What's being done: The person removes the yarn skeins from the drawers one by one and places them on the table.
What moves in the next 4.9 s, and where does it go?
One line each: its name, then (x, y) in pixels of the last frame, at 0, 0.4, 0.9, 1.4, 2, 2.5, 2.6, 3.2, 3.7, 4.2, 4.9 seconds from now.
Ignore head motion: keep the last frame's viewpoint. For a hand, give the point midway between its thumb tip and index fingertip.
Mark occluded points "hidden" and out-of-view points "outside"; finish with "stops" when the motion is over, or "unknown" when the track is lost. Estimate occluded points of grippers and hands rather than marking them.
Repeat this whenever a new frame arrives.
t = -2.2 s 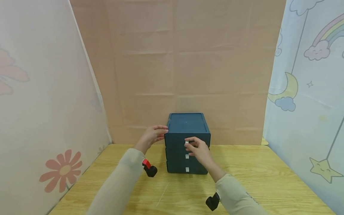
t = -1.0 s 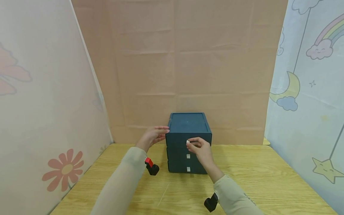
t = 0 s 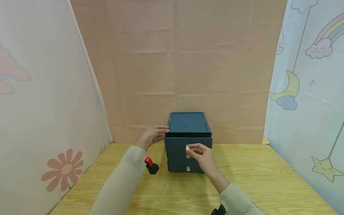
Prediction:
blue top drawer with white tab: (188, 145) (189, 147) (189, 151) (189, 153) (190, 156) stops
right hand: (190, 150) (190, 154) (191, 161) (191, 164) (191, 168) (191, 169) (191, 168) (198, 170) (206, 144) (188, 130) (187, 149)

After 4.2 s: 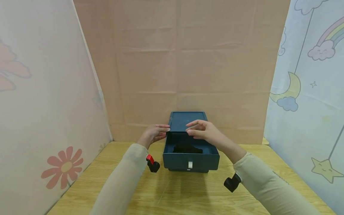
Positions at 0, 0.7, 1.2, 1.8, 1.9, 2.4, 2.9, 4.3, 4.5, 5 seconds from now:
thin black yarn skein: (187, 149) (187, 149) (188, 151) (189, 139) (190, 133) (216, 122) (232, 140) (227, 170) stops
right hand: (191, 130) (189, 149) (189, 151) (193, 138) (196, 132) (223, 119) (240, 136) (232, 168) stops

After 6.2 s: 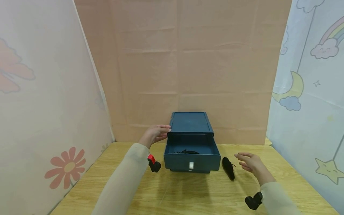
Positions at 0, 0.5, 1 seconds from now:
right hand: (243, 155) (232, 124) (206, 123)

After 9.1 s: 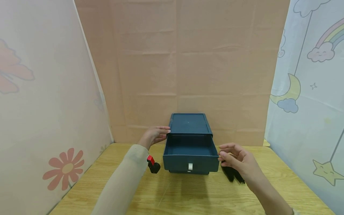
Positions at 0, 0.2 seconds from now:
right hand: (224, 153) (215, 163)

